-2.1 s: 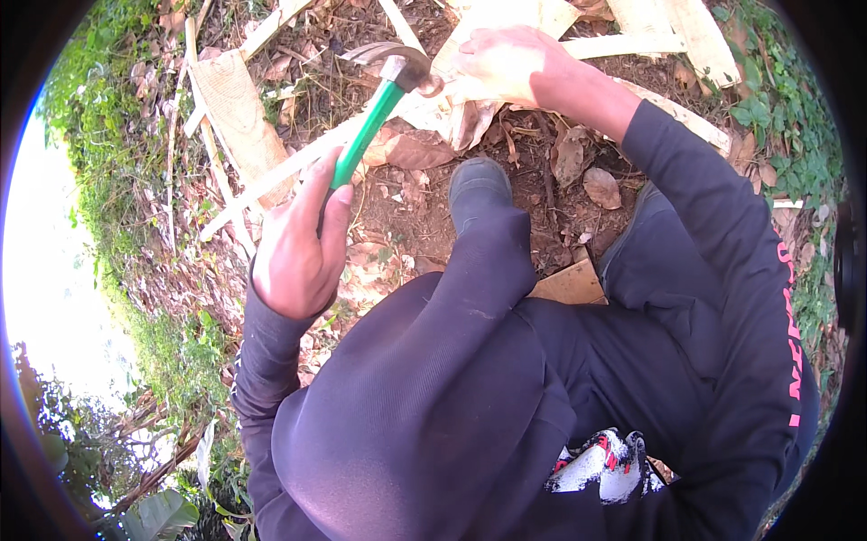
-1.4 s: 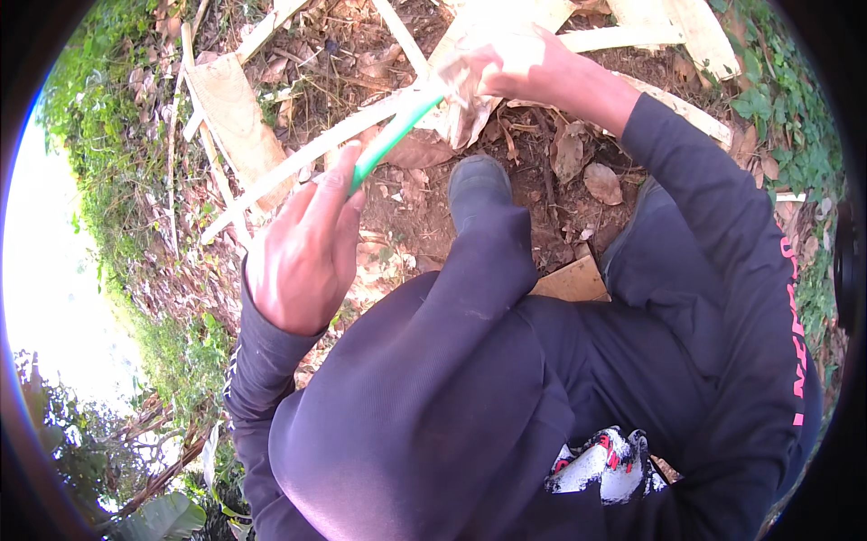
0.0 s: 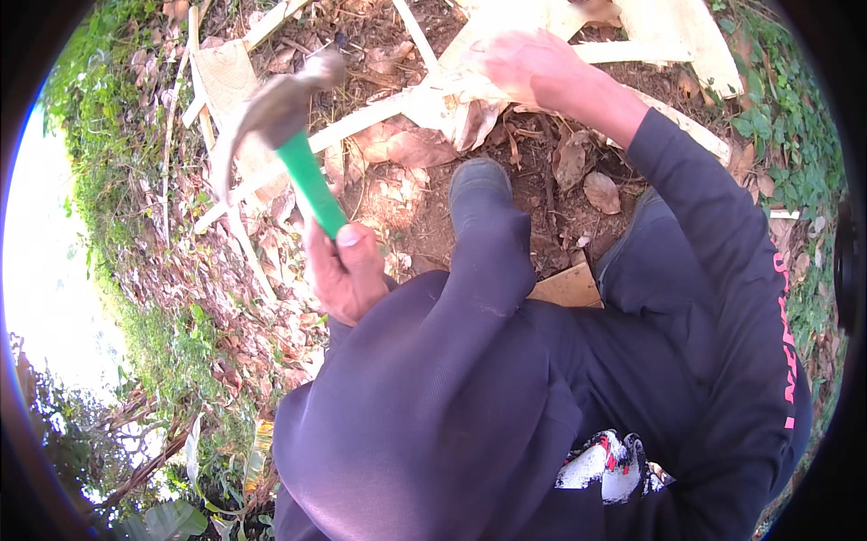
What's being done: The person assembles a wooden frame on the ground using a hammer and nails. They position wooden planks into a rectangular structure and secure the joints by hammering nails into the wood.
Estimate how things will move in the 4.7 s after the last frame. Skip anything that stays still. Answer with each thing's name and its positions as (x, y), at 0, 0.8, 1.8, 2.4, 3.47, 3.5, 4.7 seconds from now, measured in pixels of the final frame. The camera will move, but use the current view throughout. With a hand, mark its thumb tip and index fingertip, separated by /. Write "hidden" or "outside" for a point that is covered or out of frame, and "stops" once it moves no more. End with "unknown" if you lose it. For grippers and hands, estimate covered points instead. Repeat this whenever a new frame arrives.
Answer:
green-handled claw hammer: (303, 169) (339, 149) (338, 140) (318, 147) (278, 171) (315, 165) (348, 102)
long thin wooden slat: (439, 92) (434, 90) (431, 95) (436, 98) (434, 102) (434, 102) (422, 99)
left hand: (353, 221)/(335, 189) (358, 216)/(334, 180) (354, 211)/(333, 172) (342, 208)/(332, 176) (364, 226)/(338, 191) (369, 224)/(342, 188) (324, 156)/(342, 136)
right hand: (495, 71)/(472, 57) (488, 74)/(479, 62) (483, 83)/(475, 50) (476, 100)/(473, 61) (471, 101)/(472, 80) (472, 101)/(474, 80) (500, 72)/(501, 70)

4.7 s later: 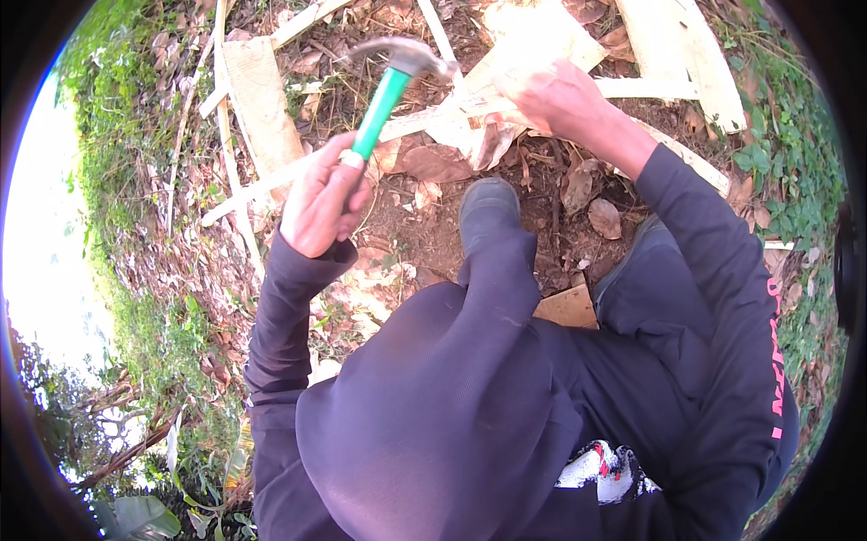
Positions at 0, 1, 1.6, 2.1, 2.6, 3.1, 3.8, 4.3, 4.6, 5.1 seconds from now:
green-handled claw hammer: (379, 111) (353, 67) (360, 69) (336, 89) (378, 162) (404, 177) (415, 174) (413, 173) (419, 172) (396, 178)
left hand: (351, 161)/(368, 143) (335, 93)/(334, 119) (351, 109)/(347, 131) (328, 143)/(326, 127) (370, 225)/(358, 190) (393, 235)/(381, 197) (396, 235)/(390, 203) (395, 232)/(388, 202) (399, 232)/(394, 201) (388, 246)/(381, 208)
right hand: (521, 97)/(522, 95) (518, 93)/(503, 79) (518, 95)/(509, 83) (517, 99)/(509, 85) (521, 97)/(516, 81) (508, 117)/(518, 94) (514, 111)/(512, 88) (518, 101)/(509, 82) (513, 112)/(510, 87) (510, 113)/(504, 92)

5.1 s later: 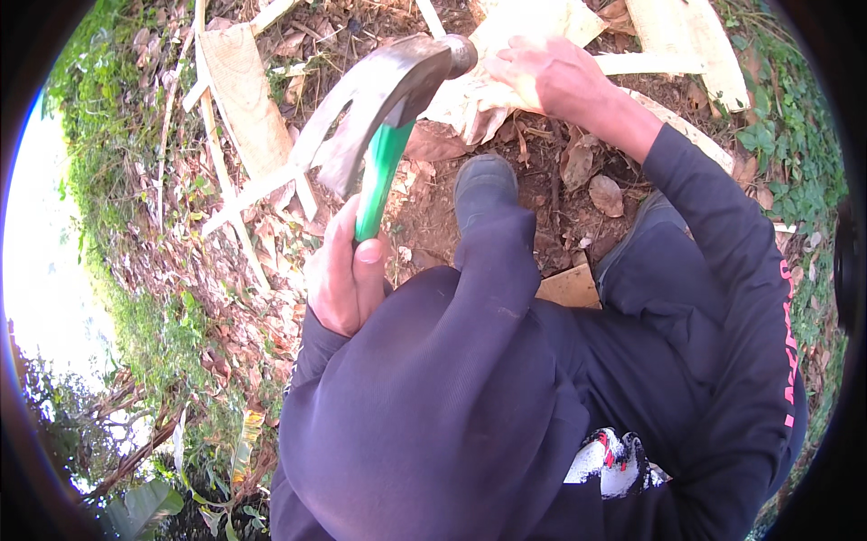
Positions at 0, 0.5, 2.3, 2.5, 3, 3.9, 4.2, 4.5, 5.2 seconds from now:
green-handled claw hammer: (383, 160) (413, 158) (341, 132) (343, 129) (376, 138) (376, 108) (310, 54) (358, 67) (377, 90)
left hand: (378, 232)/(369, 192) (384, 221)/(368, 184) (338, 206)/(339, 169) (346, 203)/(351, 170) (367, 205)/(365, 173) (371, 173)/(380, 146) (311, 105)/(328, 92) (331, 82)/(327, 124) (336, 91)/(325, 129)

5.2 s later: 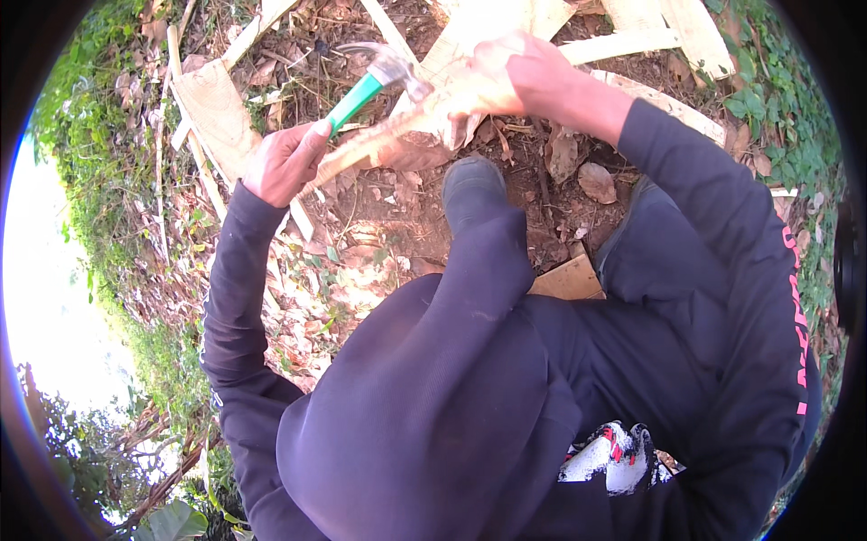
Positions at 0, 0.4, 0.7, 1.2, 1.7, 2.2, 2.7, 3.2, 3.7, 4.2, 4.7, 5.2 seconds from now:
green-handled claw hammer: (349, 105) (378, 138) (339, 93) (297, 61) (305, 68) (326, 85) (346, 106) (248, 98) (224, 142) (273, 156) (334, 166) (364, 163)
long thin wooden slat: (436, 108) (441, 96) (431, 98) (433, 98) (433, 112) (433, 114) (436, 116) (434, 133) (421, 97) (421, 99) (421, 102) (422, 108)
left hand: (308, 113)/(304, 151) (351, 147)/(332, 177) (295, 105)/(294, 141) (290, 103)/(289, 137) (298, 105)/(297, 140) (307, 115)/(305, 146) (319, 128)/(312, 160) (239, 123)/(264, 144) (260, 193)/(266, 171) (290, 220)/(298, 197) (330, 230)/(324, 202) (354, 223)/(345, 192)
right hand: (466, 100)/(463, 72) (474, 93)/(463, 69) (466, 98)/(458, 69) (466, 107)/(465, 77) (464, 113)/(472, 78) (468, 115)/(471, 81) (468, 113)/(473, 78) (480, 124)/(481, 93) (463, 93)/(470, 63) (467, 99)/(469, 57) (459, 103)/(467, 59) (433, 119)/(435, 74)

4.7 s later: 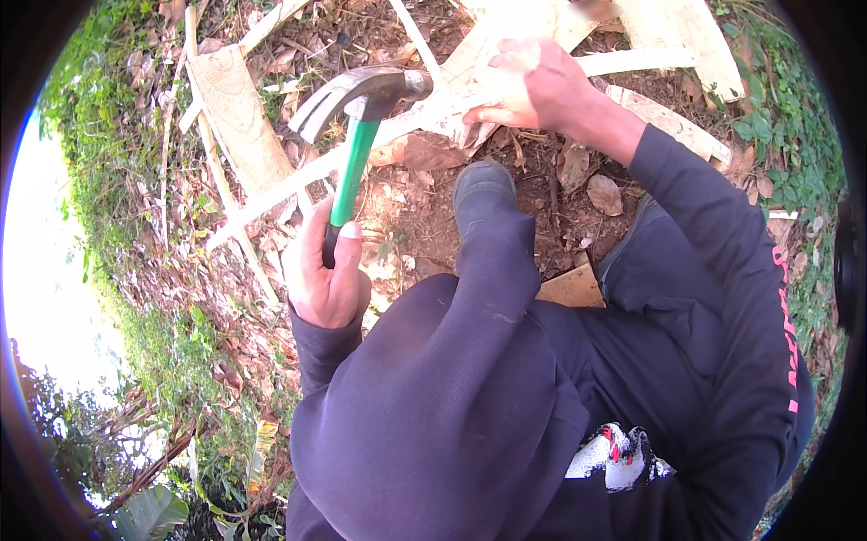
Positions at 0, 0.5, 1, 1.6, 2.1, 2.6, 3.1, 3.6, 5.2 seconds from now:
green-handled claw hammer: (354, 162) (383, 162) (385, 162) (365, 166) (404, 176) (317, 158) (398, 165) (222, 225) (385, 167)
left hand: (345, 227)/(340, 198) (369, 221)/(361, 190) (373, 218)/(363, 195) (363, 233)/(349, 207) (375, 236)/(357, 201) (354, 232)/(329, 198) (391, 215)/(378, 181) (307, 244)/(271, 214) (367, 231)/(361, 214)
right hand: (479, 110)/(490, 68) (452, 124)/(457, 80) (458, 121)/(452, 76) (498, 91)/(491, 73) (497, 94)/(487, 70) (498, 93)/(491, 77) (490, 90)/(484, 73) (488, 91)/(481, 71) (503, 81)/(492, 61)

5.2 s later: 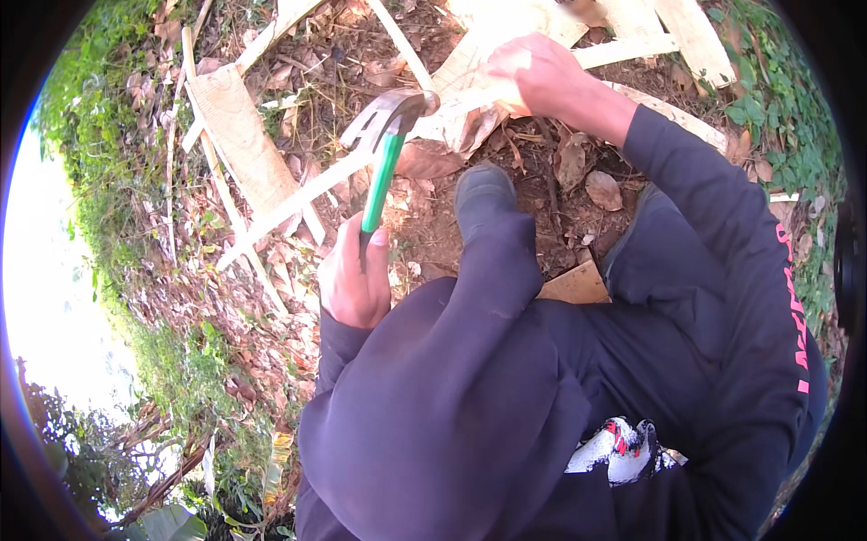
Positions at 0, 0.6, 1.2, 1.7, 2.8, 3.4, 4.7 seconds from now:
green-handled claw hammer: (382, 176) (325, 184) (377, 176) (349, 177) (358, 177) (385, 171) (209, 442)
left hand: (368, 239)/(362, 223) (359, 243)/(351, 221) (382, 232)/(372, 217) (367, 237)/(362, 228) (366, 235)/(359, 229) (362, 218)/(351, 225) (230, 402)/(243, 389)
right hand: (492, 84)/(480, 65) (490, 73)/(486, 66) (489, 77)/(483, 69) (507, 79)/(514, 78) (485, 84)/(472, 68) (488, 84)/(473, 64) (488, 79)/(480, 62)

